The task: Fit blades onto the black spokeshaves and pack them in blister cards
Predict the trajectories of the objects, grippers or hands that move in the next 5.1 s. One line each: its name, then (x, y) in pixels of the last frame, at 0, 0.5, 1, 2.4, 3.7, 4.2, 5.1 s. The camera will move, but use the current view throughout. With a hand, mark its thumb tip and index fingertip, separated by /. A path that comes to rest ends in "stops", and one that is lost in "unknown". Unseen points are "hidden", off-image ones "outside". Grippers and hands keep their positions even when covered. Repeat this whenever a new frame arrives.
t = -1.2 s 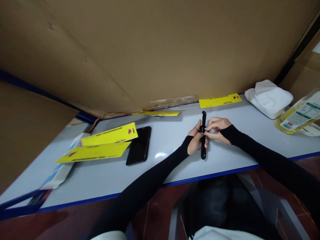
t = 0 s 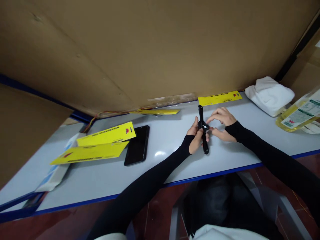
left hand: (207, 127)/(196, 113) (206, 126)/(195, 114) (208, 127)/(198, 114) (213, 127)/(207, 121) (205, 122)/(200, 120) stops
right hand: (212, 128)/(206, 125) (214, 130)/(210, 131) (212, 129)/(210, 131) (208, 111)/(200, 120) (202, 123)/(207, 121) (213, 119)/(207, 123) (214, 126)/(209, 125)

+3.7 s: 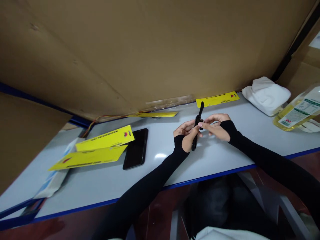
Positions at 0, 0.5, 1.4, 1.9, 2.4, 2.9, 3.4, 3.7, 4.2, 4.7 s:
left hand: (202, 124)/(197, 121) (204, 125)/(199, 123) (203, 125)/(198, 123) (202, 125)/(197, 122) (203, 125)/(198, 123) (204, 125)/(199, 123) (204, 126)/(199, 124) (203, 126)/(199, 123) (204, 125)/(198, 121) (207, 130)/(202, 122)
right hand: (200, 124)/(205, 123) (211, 120)/(204, 125) (211, 127)/(206, 126) (206, 124)/(204, 125) (207, 126)/(202, 122) (205, 127)/(205, 123) (203, 128)/(201, 126) (202, 126)/(202, 126) (198, 125)/(203, 124) (203, 119)/(204, 124)

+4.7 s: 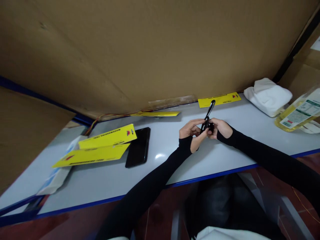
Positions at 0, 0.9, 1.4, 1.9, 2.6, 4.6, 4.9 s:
black spokeshave: (206, 124) (195, 125) (206, 125) (211, 123) hidden (214, 120) (214, 120)
black spokeshave: hidden hidden hidden hidden hidden (212, 121) (220, 113)
clear plastic blister: hidden hidden hidden hidden hidden (186, 107) (177, 103)
yellow backing card: (158, 114) (158, 114) (158, 114) (176, 119) (203, 127) (220, 100) (220, 100)
left hand: (210, 129)/(205, 122) (199, 124)/(196, 123) (199, 127)/(201, 124) unknown
right hand: (205, 118)/(206, 124) (230, 118)/(232, 114) (209, 124)/(208, 125) (216, 120)/(213, 118) (201, 121)/(202, 119) (204, 111)/(204, 113) (213, 104)/(213, 106)

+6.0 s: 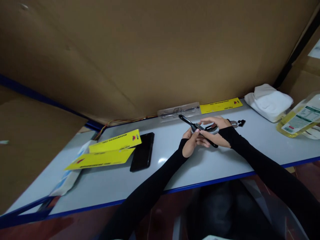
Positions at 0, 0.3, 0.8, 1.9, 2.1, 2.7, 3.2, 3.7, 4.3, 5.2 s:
left hand: (202, 129)/(203, 122) (197, 127)/(202, 127) (200, 130)/(204, 120) (195, 126)/(204, 131) (198, 128)/(205, 130) (194, 125)/(201, 127) (198, 128)/(204, 127) (197, 128)/(202, 127) (200, 131)/(204, 129) (196, 128)/(201, 127)
right hand: (200, 136)/(200, 121) (203, 133)/(200, 130) (203, 132)/(207, 131) (207, 121)/(207, 119) (200, 134)/(207, 126) (207, 132)/(206, 135) (207, 134)/(205, 132) (206, 135)/(208, 130) (202, 137)/(201, 130) (202, 142)/(205, 134)

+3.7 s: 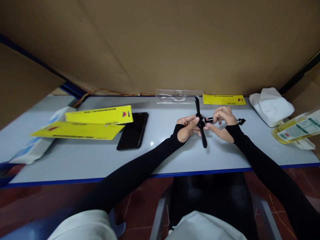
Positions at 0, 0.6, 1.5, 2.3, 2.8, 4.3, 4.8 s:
left hand: (200, 118)/(204, 119) (203, 123)/(206, 122) (200, 119)/(202, 119) (201, 120)/(204, 120) (200, 120)/(203, 119) (207, 126)/(202, 121) (204, 121)/(200, 120)
right hand: (208, 127)/(211, 123) (203, 129)/(203, 122) (203, 134)/(207, 127) (204, 135)/(211, 133) (203, 134)/(203, 120) (202, 126)/(201, 129) (202, 128)/(202, 124)

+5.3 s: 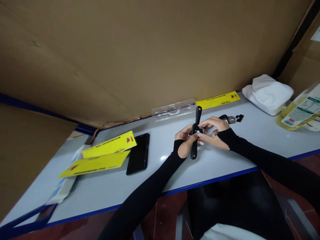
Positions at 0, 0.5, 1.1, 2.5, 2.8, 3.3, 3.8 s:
small silver thumbscrew: (202, 130) (202, 131) (203, 131) (207, 156) (207, 156) (225, 171) hidden
right hand: (200, 136)/(199, 128) (203, 134)/(198, 134) (201, 134)/(200, 133) (197, 137)/(199, 129) (198, 127)/(202, 126) (227, 182)/(220, 173) (222, 137)/(224, 137)

